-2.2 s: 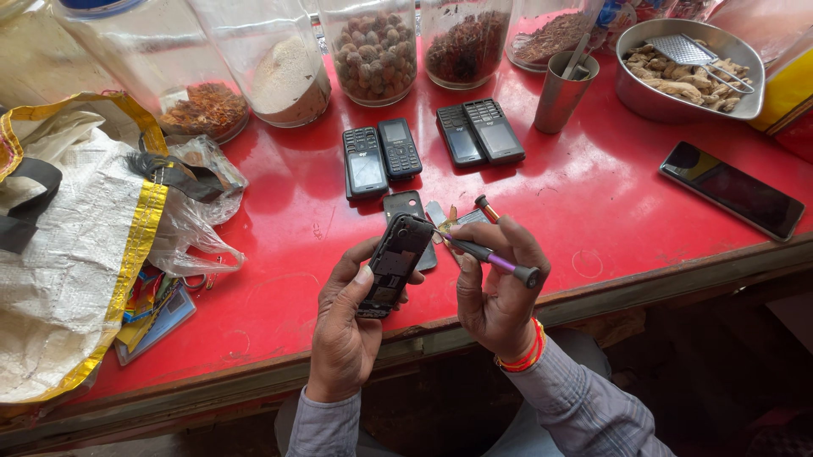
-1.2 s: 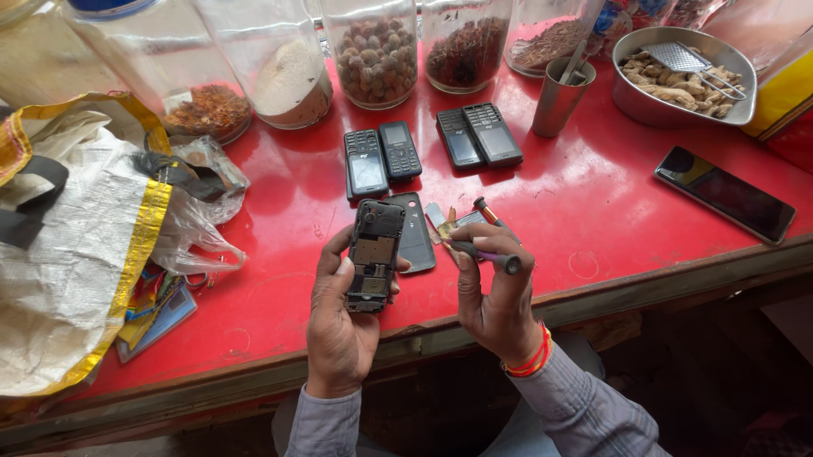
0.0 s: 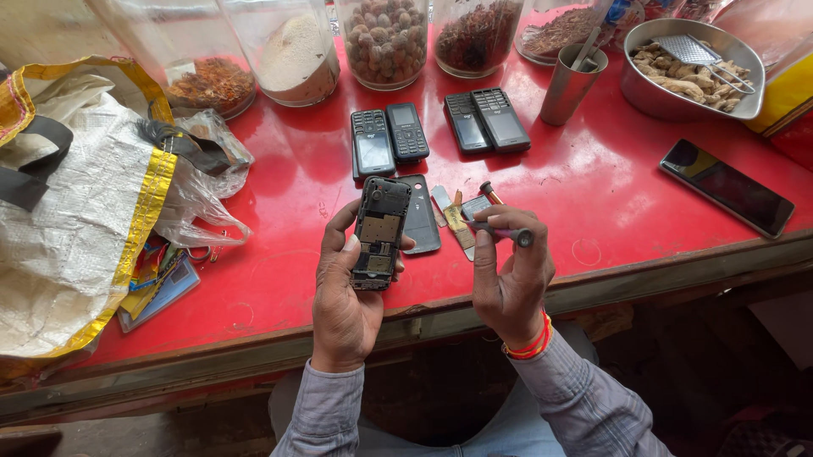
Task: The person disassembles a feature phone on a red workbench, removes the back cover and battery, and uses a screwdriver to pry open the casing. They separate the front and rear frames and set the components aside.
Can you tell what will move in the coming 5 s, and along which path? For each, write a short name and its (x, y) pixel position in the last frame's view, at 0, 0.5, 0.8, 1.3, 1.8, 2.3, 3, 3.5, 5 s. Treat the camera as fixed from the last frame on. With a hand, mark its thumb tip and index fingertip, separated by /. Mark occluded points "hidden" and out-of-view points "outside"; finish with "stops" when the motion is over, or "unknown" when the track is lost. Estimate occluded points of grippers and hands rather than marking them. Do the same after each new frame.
purple and black screwdriver: (499, 232) (484, 218) (485, 216) (495, 212) (485, 213) (489, 211) (576, 201) (462, 250) (473, 259)
right hand: (487, 228)/(496, 219) (475, 219)/(479, 208) (476, 218)/(478, 205) (484, 214)/(491, 201) (480, 214)/(478, 203) (486, 215)/(487, 202) (549, 195)/(564, 186) (442, 249)/(465, 236) (460, 265)/(480, 246)

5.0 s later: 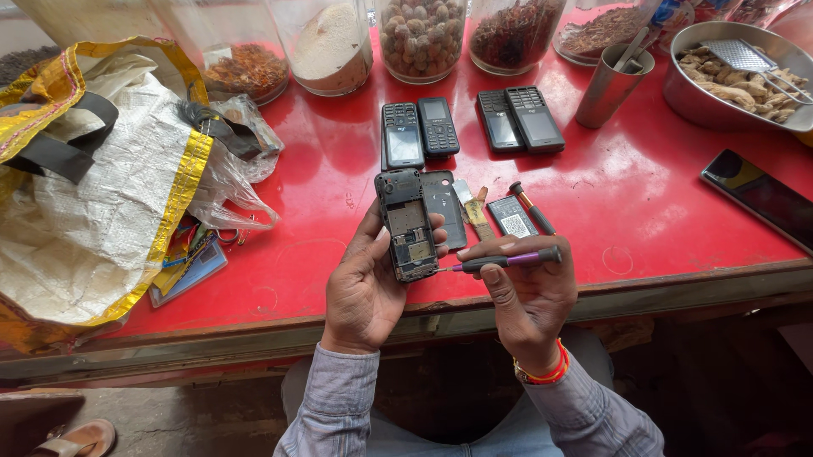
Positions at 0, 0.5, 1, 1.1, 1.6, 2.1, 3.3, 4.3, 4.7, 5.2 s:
purple and black screwdriver: (500, 260) (501, 262) (502, 258) (503, 258) (504, 256) (509, 250) (532, 239) (544, 244) (531, 232) (658, 241)
left hand: (382, 229)/(400, 189) (381, 233)/(383, 184) (381, 231)/(377, 181) (381, 231)/(377, 181) (381, 231)/(375, 181) (381, 231)/(375, 180) (387, 228)/(380, 174) (391, 225)/(377, 171) stops
right hand: (487, 266)/(508, 247) (492, 265)/(509, 249) (493, 261)/(512, 246) (495, 260)/(513, 245) (498, 257)/(515, 241) (504, 252)/(518, 239) (525, 243)/(539, 226) (529, 239)/(549, 231) (521, 232)/(538, 223) (631, 231)/(665, 227)

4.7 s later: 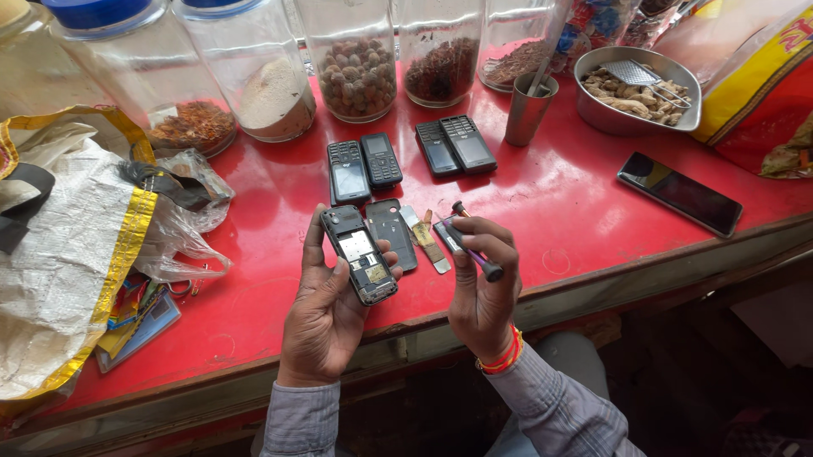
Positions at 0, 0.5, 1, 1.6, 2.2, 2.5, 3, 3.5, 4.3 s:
black feature phone with open back: (360, 254) (360, 255) (361, 258) (359, 263) (352, 267) (347, 266) stops
purple and black screwdriver: (467, 249) (573, 243) (458, 299) (449, 313) (438, 306) (429, 300) (439, 288) (439, 285) (429, 304)
left hand: (340, 259)/(322, 209) (343, 259)/(324, 205) (339, 259)/(329, 214) (322, 262)/(336, 229) (315, 263)/(337, 238) (309, 261)/(341, 248) (307, 258)/(341, 246) (307, 259)/(338, 247) (306, 263)/(333, 244)
right hand: (460, 250)/(472, 240) (551, 236)/(576, 230) (453, 307)/(467, 286) (440, 315)/(460, 297) (429, 308)/(447, 291) (417, 304)/(434, 290) (429, 294)/(448, 276) (429, 292)/(449, 270) (418, 307)/(441, 291)

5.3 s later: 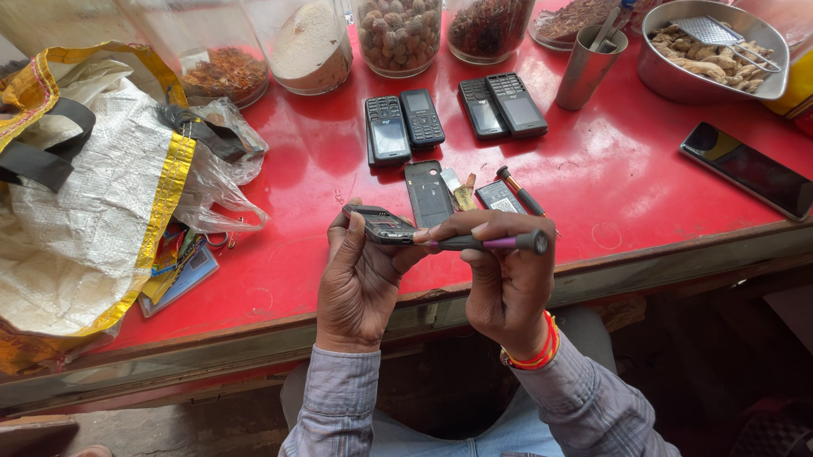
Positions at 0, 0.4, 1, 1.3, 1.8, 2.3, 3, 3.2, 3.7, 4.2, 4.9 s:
black feature phone with open back: (382, 226) (383, 226) (381, 226) (379, 226) (378, 225) (375, 222) (374, 221) (373, 220) stops
purple and black screwdriver: (483, 242) (475, 246) (492, 258) (479, 270) (472, 280) (460, 295) (468, 275) (465, 274) (449, 290) (468, 271) (446, 298)
left hand: (351, 219)/(365, 203) (350, 219)/(365, 201) (337, 219)/(366, 208) (339, 220)/(367, 209) (340, 220)/(360, 211) (341, 217)/(355, 208) (341, 216)/(353, 210) (341, 217)/(352, 209) (336, 216)/(350, 209) (340, 220)/(346, 207) (342, 219)/(338, 208)
right hand: (471, 249)/(483, 232) (466, 248)/(483, 232) (484, 267)/(508, 247) (465, 274)/(489, 255) (431, 267)/(446, 246) (424, 266)/(439, 250) (430, 248)/(442, 237) (429, 248)/(441, 235) (419, 252)/(426, 245) (438, 255)/(443, 239) (426, 255)/(423, 248)

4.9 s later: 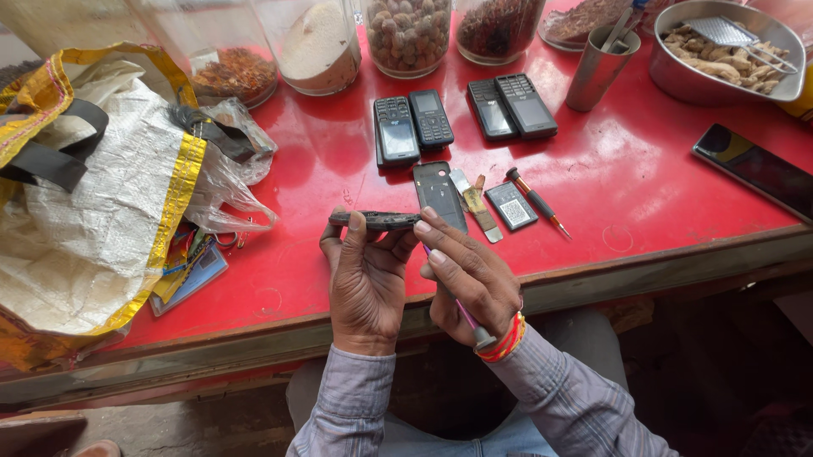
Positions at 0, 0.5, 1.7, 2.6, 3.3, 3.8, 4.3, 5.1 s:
purple and black screwdriver: (457, 301) (488, 234) (485, 243) (494, 231) (494, 208) (508, 201) (504, 241) (487, 239)
left hand: (351, 220)/(347, 209) (353, 219)/(344, 208) (349, 217)/(347, 206) (360, 219)/(347, 203) (369, 219)/(342, 200) (385, 219)/(340, 196) (392, 222)/(336, 202) (409, 221)/(336, 208)
right hand: (437, 257)/(434, 250) (453, 232)/(449, 219) (449, 235)/(449, 222) (457, 237)/(461, 222) (454, 223)/(459, 207) (474, 217)/(478, 201) (466, 242)/(470, 224) (458, 229)/(454, 217)

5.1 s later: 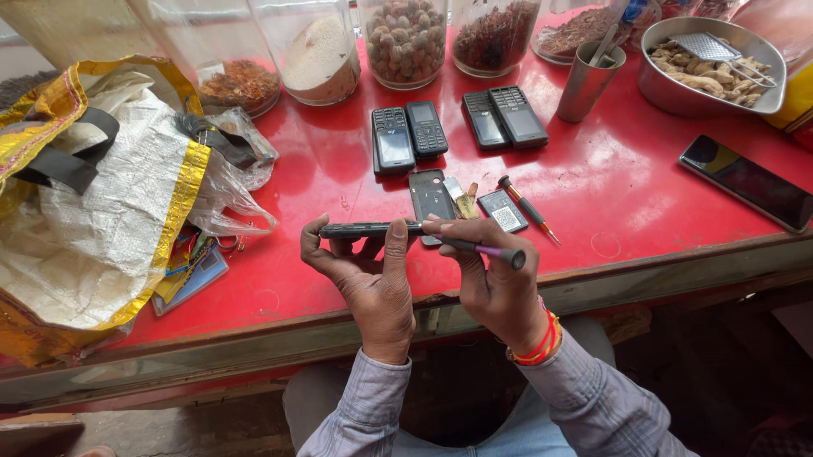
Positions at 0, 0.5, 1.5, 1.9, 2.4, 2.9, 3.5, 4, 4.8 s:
black feature phone with open back: (372, 230) (384, 230) (379, 231) (385, 229) (391, 229) (391, 226) (396, 223) (395, 224) (400, 228)
purple and black screwdriver: (475, 246) (474, 203) (483, 243) (471, 206) (523, 198) (574, 203) (510, 221) (491, 236) (493, 225)
left hand: (401, 228)/(331, 215) (412, 227)/(341, 212) (394, 229)/(345, 219) (395, 226)/(348, 212) (398, 228)/(350, 213) (392, 228)/(349, 213) (403, 224)/(357, 206) (408, 224)/(362, 208) (411, 224)/(369, 211)
right hand: (449, 236)/(443, 225) (454, 223)/(452, 212) (449, 240)/(447, 227) (447, 222)/(446, 213) (489, 204)/(489, 196) (540, 199)/(540, 186) (476, 225)/(476, 213) (459, 239)/(460, 222) (462, 237)/(457, 224)

